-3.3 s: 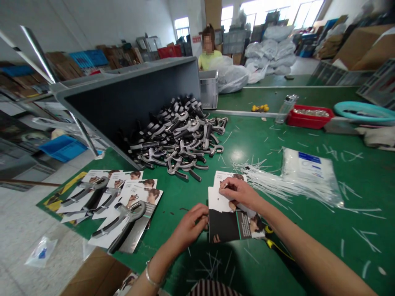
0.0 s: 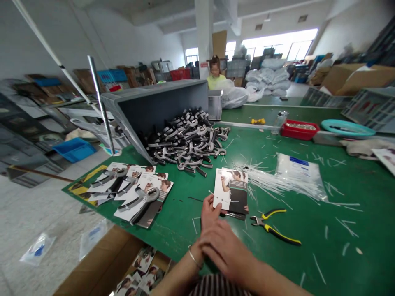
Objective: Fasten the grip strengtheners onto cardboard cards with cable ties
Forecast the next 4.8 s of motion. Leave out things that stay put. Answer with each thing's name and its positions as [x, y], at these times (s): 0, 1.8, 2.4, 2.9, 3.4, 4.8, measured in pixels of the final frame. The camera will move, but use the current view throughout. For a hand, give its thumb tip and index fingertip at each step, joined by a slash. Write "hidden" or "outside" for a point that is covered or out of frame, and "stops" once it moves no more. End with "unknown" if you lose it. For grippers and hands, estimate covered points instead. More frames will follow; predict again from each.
printed cardboard card: [231, 192] [229, 178] [225, 178] [225, 183] [225, 187] [226, 190]
white cable tie: [227, 201] [217, 194] hidden hidden hidden hidden
grey and black grip strengthener: hidden [201, 184] [197, 172] [224, 179] [223, 184] [225, 185]
left hand: [222, 204]/[214, 196] [203, 189]/[199, 190] [195, 183]/[192, 185] [222, 186]/[221, 185] [223, 174]/[224, 173] [226, 182]/[228, 183]
right hand: [209, 257]/[203, 254] [255, 189]/[250, 178] [228, 183]/[228, 185] [229, 183]/[235, 184] [229, 189]/[227, 189] [228, 182]/[227, 186]

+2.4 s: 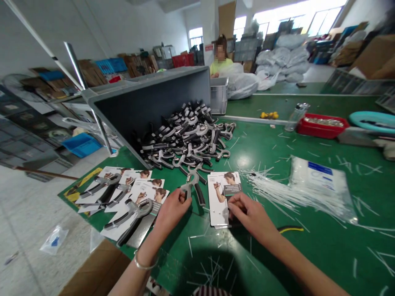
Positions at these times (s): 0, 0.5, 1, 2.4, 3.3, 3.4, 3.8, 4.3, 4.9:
printed cardboard card: [225, 200] [226, 200] [226, 204] [227, 208] [227, 199] [228, 196] stops
grey and black grip strengthener: [193, 184] [225, 193] [225, 198] [227, 201] [228, 194] [229, 190] stops
left hand: [191, 197]/[187, 200] [223, 201]/[222, 199] [224, 186]/[226, 184] [228, 197]/[230, 198] [225, 217]/[222, 211] [225, 212]/[223, 206] [220, 203]/[221, 202] [224, 202]/[223, 198] [226, 204]/[227, 204]
right hand: [230, 205]/[229, 206] [231, 198]/[238, 199] [231, 205]/[229, 204] [230, 197]/[229, 202] [234, 213]/[233, 213] [231, 211]/[232, 211] [230, 203]/[227, 205] [232, 202]/[233, 206] [230, 203]/[231, 207]

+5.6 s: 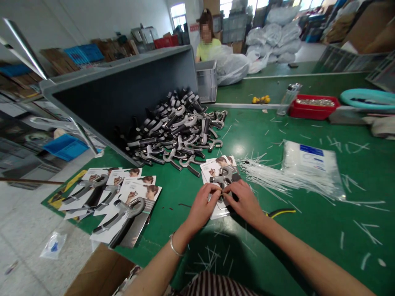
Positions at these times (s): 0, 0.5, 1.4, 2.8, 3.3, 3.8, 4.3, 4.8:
printed cardboard card: [221, 186] [224, 187] [216, 187] [200, 176] [148, 187] [92, 198] stops
grey and black grip strengthener: [223, 180] [220, 185] [216, 186] [205, 172] [150, 184] [92, 197] stops
yellow and black cutting pliers: [275, 216] [275, 216] [249, 198] [227, 213] [260, 235] [311, 225] stops
printed cardboard card: hidden hidden hidden [224, 188] [224, 188] [224, 188] [220, 184] [205, 191]
left hand: [221, 194]/[222, 193] [203, 193]/[201, 192] [207, 186]/[208, 184] [195, 185]/[193, 181] unknown
right hand: [224, 194]/[225, 194] [257, 211]/[253, 201] [255, 198]/[242, 181] [225, 217]/[224, 198] [263, 244]/[257, 226] [279, 209]/[276, 204] [276, 190]/[275, 193] [242, 177]/[242, 178]

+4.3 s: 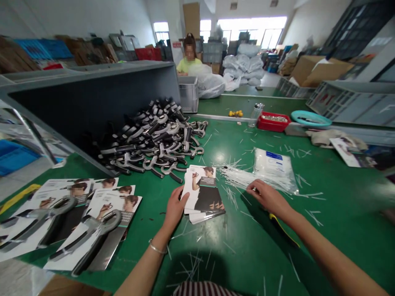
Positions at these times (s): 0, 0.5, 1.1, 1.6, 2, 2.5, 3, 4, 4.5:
printed cardboard card: [202, 189] [187, 196] [185, 195] [190, 197] [191, 196] [190, 194] [186, 195] [198, 196] [191, 192]
white cable tie: hidden [218, 183] [203, 188] [197, 190] [197, 191] [196, 190] [193, 191] hidden hidden
left hand: [189, 194]/[188, 186] [176, 200]/[173, 191] [176, 196]/[179, 191] [183, 199]/[184, 195] [182, 206]/[189, 200] [186, 202]/[188, 199] [184, 199]/[184, 197] [192, 198]/[189, 196] [176, 205]/[175, 200]
right hand: [249, 190]/[249, 193] [221, 180]/[221, 181] [199, 187]/[198, 188] [194, 191]/[192, 192] [196, 192]/[194, 192] [197, 192]/[193, 191] [197, 192]/[191, 192] [234, 192]/[234, 190] [242, 190]/[243, 192]

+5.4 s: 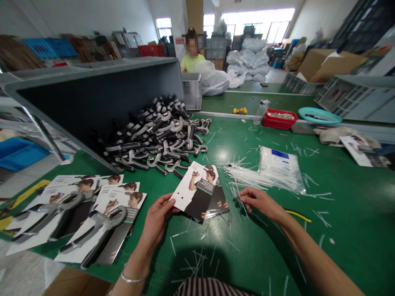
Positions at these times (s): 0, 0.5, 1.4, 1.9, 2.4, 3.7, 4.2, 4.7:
printed cardboard card: [194, 192] [197, 217] [207, 222] [204, 226] [198, 229] [201, 212] [201, 193] [200, 194]
white cable tie: [240, 198] [224, 182] [211, 187] [209, 190] [203, 193] [193, 195] [209, 210] hidden
left hand: [175, 199]/[175, 194] [182, 195]/[186, 195] [194, 196]/[196, 198] [188, 220]/[192, 221] [191, 211]/[197, 208] [184, 195]/[183, 196] [193, 215]/[189, 213] [180, 171]/[178, 177]
right hand: [241, 198]/[240, 197] [220, 183]/[222, 184] [204, 194]/[204, 194] [203, 199]/[205, 198] [199, 198]/[199, 197] [200, 188]/[197, 188] unknown

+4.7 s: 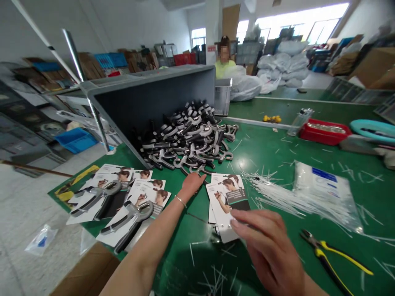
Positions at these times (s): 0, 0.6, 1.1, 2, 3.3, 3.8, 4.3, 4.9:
printed cardboard card: [230, 207] [230, 207] [243, 224] [237, 216] [240, 210] [240, 210] [241, 209] [239, 204]
grey and black grip strengthener: [198, 171] [224, 225] [295, 204] [238, 212] [241, 208] [241, 206] [241, 206] [242, 202]
left hand: [205, 176]/[202, 183] [226, 218]/[220, 227] [214, 213]/[210, 222] [222, 212]/[223, 209] [236, 199]/[238, 200] [237, 201]/[239, 201] [238, 203]/[239, 203] [247, 227]/[248, 231]
right hand: [245, 236]/[229, 225] [238, 242]/[233, 223] [290, 206]/[280, 208] [246, 217]/[246, 214] [241, 205]/[240, 207] [241, 207]/[240, 211] [241, 204]/[241, 209] [243, 202]/[241, 195]

